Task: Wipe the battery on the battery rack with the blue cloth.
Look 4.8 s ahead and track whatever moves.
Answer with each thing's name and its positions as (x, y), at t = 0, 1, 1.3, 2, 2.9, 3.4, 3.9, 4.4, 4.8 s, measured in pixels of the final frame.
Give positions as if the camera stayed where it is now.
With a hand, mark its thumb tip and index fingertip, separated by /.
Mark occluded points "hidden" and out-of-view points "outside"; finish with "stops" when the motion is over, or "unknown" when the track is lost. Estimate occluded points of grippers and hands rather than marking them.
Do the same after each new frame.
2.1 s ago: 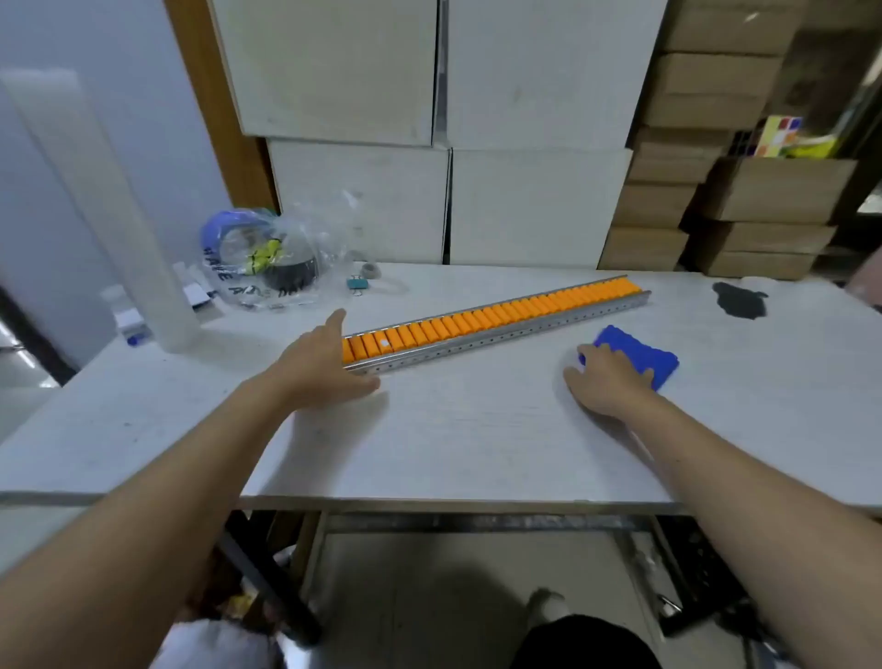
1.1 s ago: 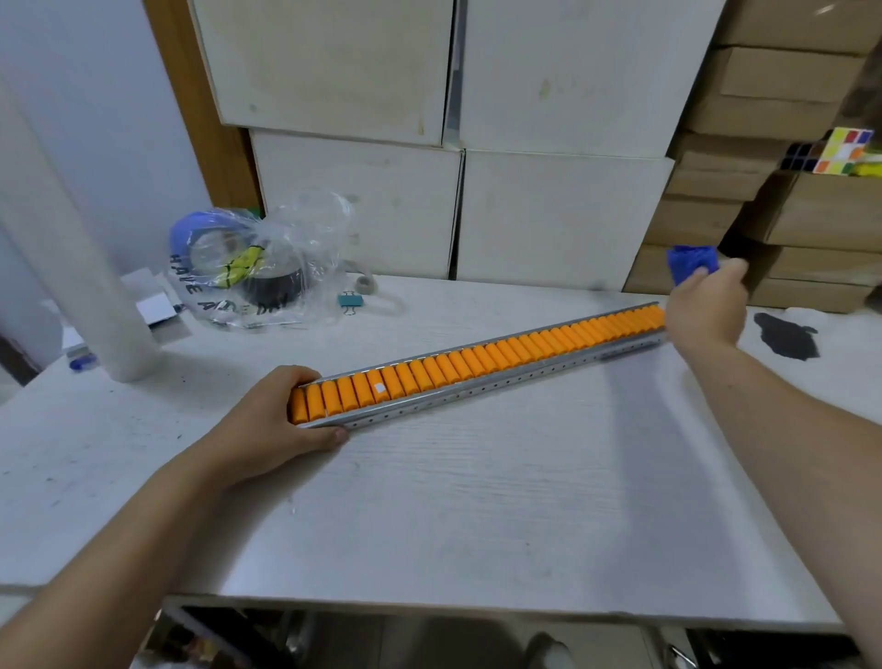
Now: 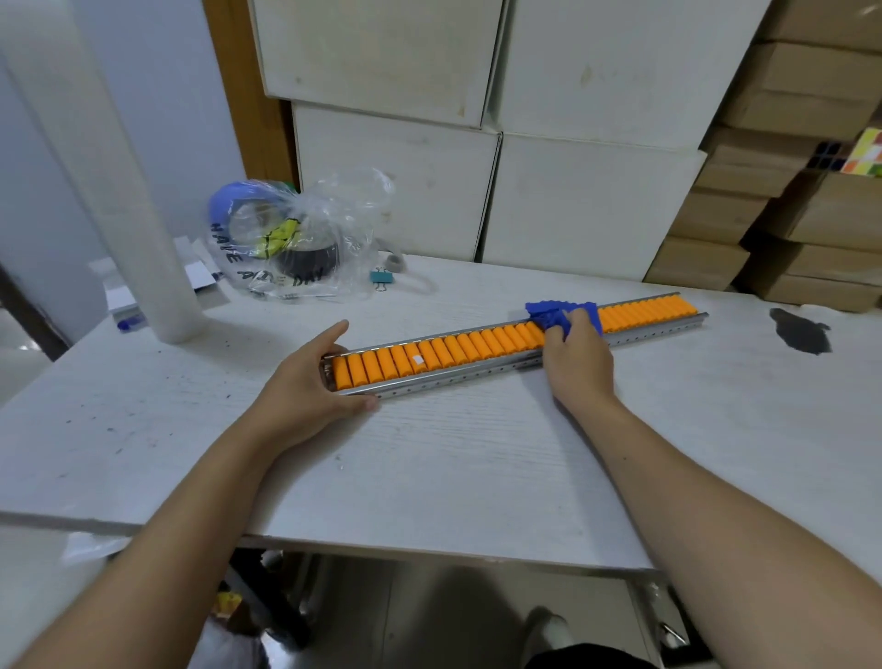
blue cloth: (562, 316) (320, 369) (300, 407) (397, 363) (633, 286) (671, 294) (598, 311) (414, 360) (330, 384)
left hand: (377, 402)/(350, 318) (303, 313)/(321, 304) (300, 313)/(330, 317) (301, 330)/(325, 331) (384, 424)/(375, 349) (386, 427)/(377, 353) (382, 430)/(362, 347) (367, 431)/(331, 345) (336, 426)/(350, 349)
right hand: (557, 325)/(558, 329) (313, 389)/(318, 403) (310, 414)/(316, 430) (435, 341)/(413, 335) (662, 281)/(651, 278) (669, 298)/(661, 307) (590, 321)/(588, 326) (406, 382)/(402, 384) (330, 400)/(309, 387)

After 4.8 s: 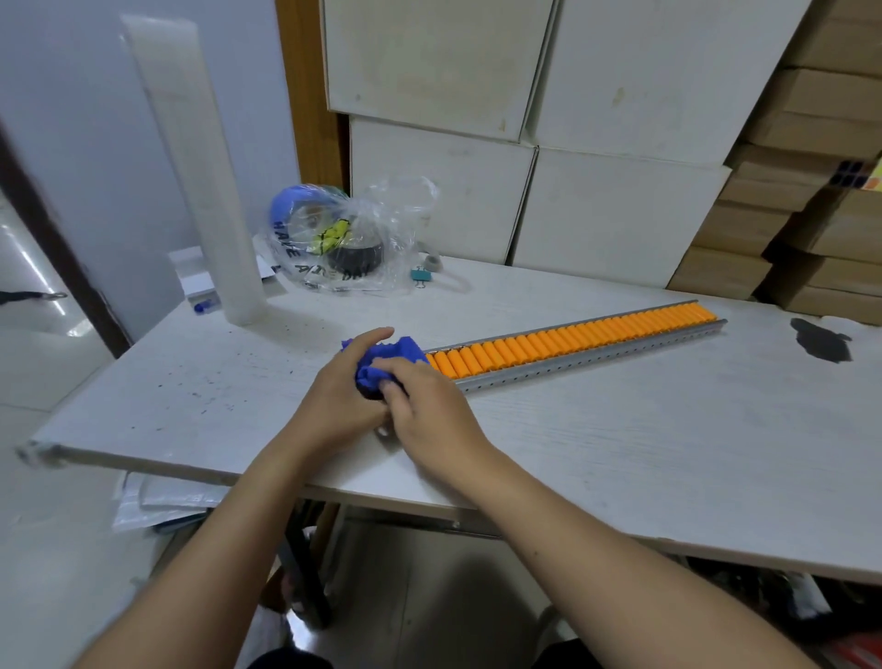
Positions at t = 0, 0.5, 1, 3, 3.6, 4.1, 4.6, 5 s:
blue cloth: (387, 361) (352, 331) (367, 336) hidden hidden (497, 275) (735, 283) (696, 303)
left hand: (389, 400)/(402, 334) (331, 348)/(344, 310) (335, 358)/(344, 303) unknown
right hand: (387, 376)/(367, 365) (387, 403)/(392, 350) (401, 410)/(401, 357) (626, 328)/(612, 309) (698, 310)/(690, 304) (498, 326)/(504, 265) (735, 304)/(738, 289) (691, 315)/(688, 319)

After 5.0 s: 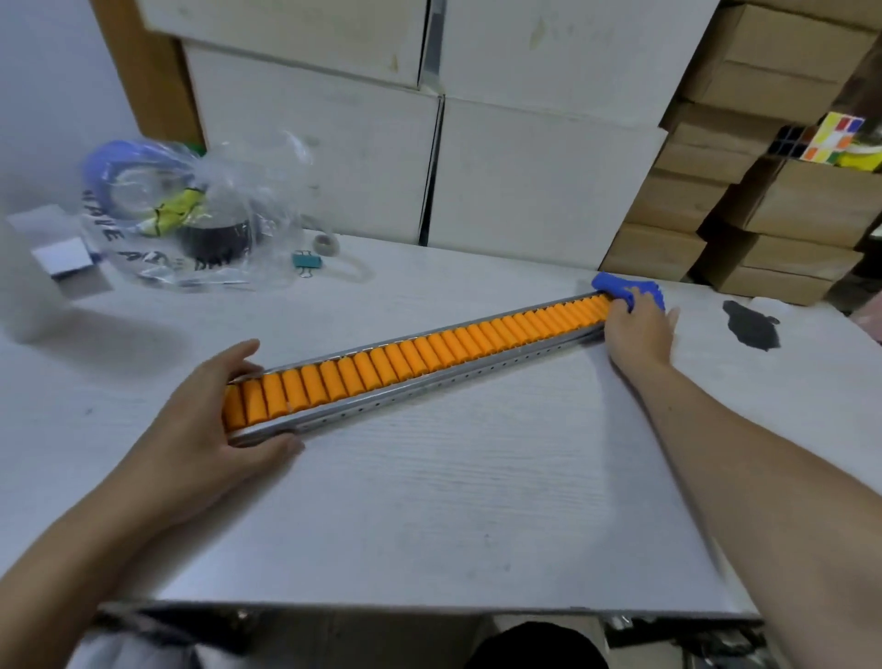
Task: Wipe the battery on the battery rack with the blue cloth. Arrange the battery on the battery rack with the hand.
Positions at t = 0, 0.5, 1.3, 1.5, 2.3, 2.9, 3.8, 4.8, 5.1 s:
blue cloth: (628, 290) (506, 320) (376, 368) (622, 292) (560, 303) (148, 442) (358, 505) stops
left hand: (306, 453)/(271, 338) (243, 456)/(214, 352) (265, 464)/(221, 354) (265, 454)/(228, 357) (258, 460)/(230, 379) (215, 471)/(221, 370) (254, 455)/(216, 367) (254, 443)/(217, 358) (255, 441)/(214, 356)
right hand: (623, 304)/(620, 307) (500, 343)/(507, 313) (421, 348)/(403, 339) (640, 301)/(628, 296) (558, 319)/(558, 324) (184, 418)/(172, 466) (233, 463)/(246, 372) (340, 407)/(348, 341) (686, 290)/(686, 311)

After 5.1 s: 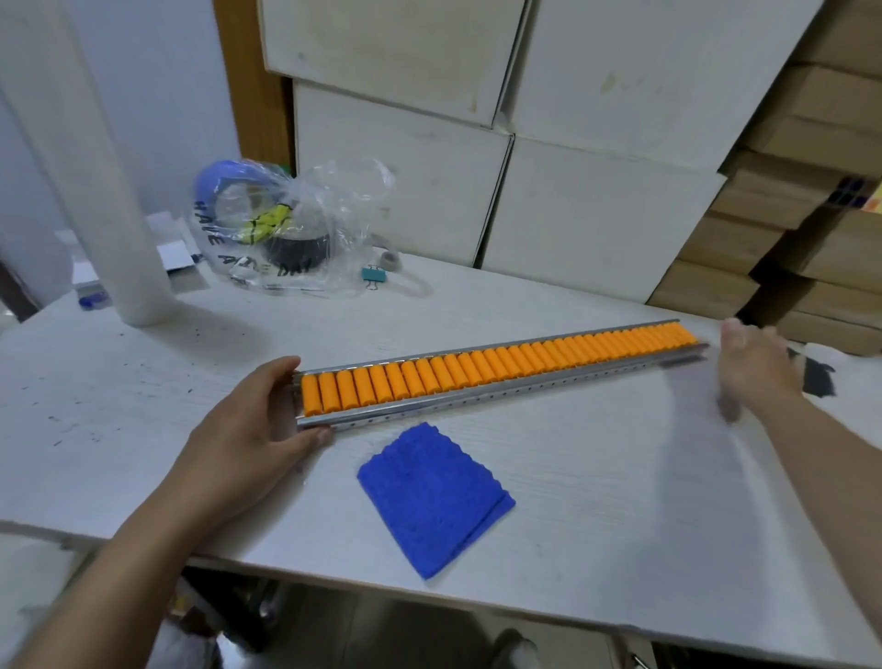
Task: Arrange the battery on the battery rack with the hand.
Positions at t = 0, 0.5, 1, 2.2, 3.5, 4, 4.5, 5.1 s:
blue cloth: (434, 497) (434, 497) (462, 550) (570, 340) (435, 484) (450, 526) stops
left hand: (327, 433)/(298, 353) (327, 429)/(296, 354) (331, 428)/(291, 351) (322, 428)/(294, 350) (323, 431)/(293, 353) (320, 447)/(292, 349) (327, 449)/(310, 359) (386, 435)/(361, 360)
right hand: (739, 329)/(736, 350) (540, 379)/(540, 339) (472, 581)/(447, 536) (563, 363)/(566, 332) (441, 546)/(406, 472) (269, 467)/(278, 373) (308, 448)/(325, 383) (369, 434)/(377, 365)

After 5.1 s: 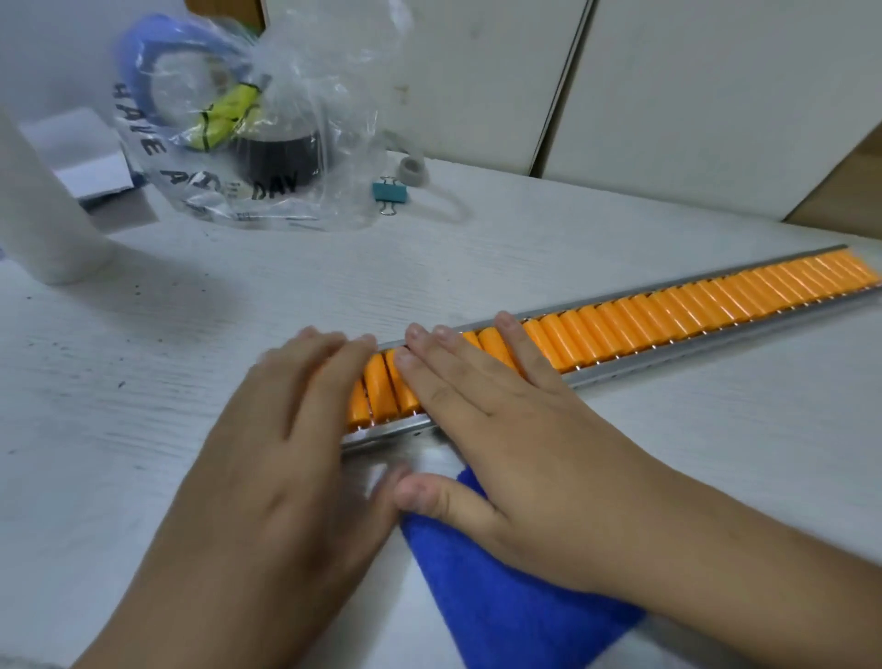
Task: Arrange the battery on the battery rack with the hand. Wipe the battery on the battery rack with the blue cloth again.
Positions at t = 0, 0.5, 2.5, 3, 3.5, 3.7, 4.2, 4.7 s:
blue cloth: (513, 593) (513, 593) (513, 593) (513, 593) (513, 593) (513, 593) (513, 593) (796, 395)
left hand: (411, 467)/(366, 339) (481, 431)/(485, 284) unknown
right hand: (381, 477)/(394, 343) (506, 448)/(490, 314) (713, 374)/(690, 290) (761, 356)/(730, 281) (824, 325)/(805, 262) (849, 312)/(845, 258) outside/(548, 514) outside/(842, 439)

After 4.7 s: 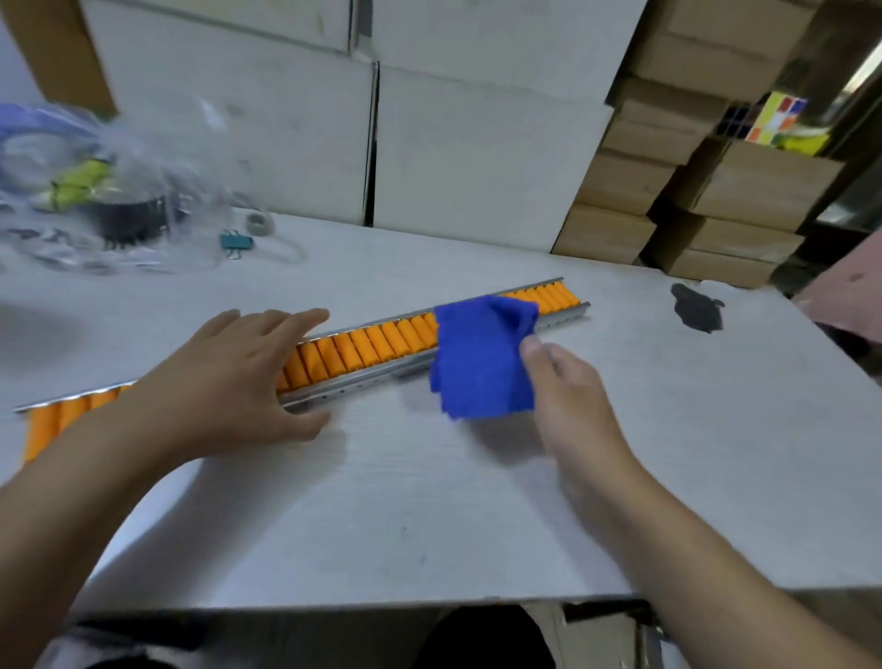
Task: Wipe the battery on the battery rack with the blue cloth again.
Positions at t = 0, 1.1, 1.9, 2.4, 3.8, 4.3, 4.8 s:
blue cloth: (482, 356) (502, 292) (141, 393) (147, 381) (253, 533) stops
left hand: (330, 420)/(332, 307) (153, 460)/(131, 346) (55, 483)/(7, 362) (73, 480)/(5, 347) (69, 493)/(13, 366) (129, 474)/(67, 350) (179, 453)/(192, 345)
right hand: (524, 339)/(511, 380) (500, 308)/(498, 295) (52, 453)/(62, 406) (121, 374)/(74, 386) outside (293, 404)/(297, 338) (601, 280)/(634, 297)

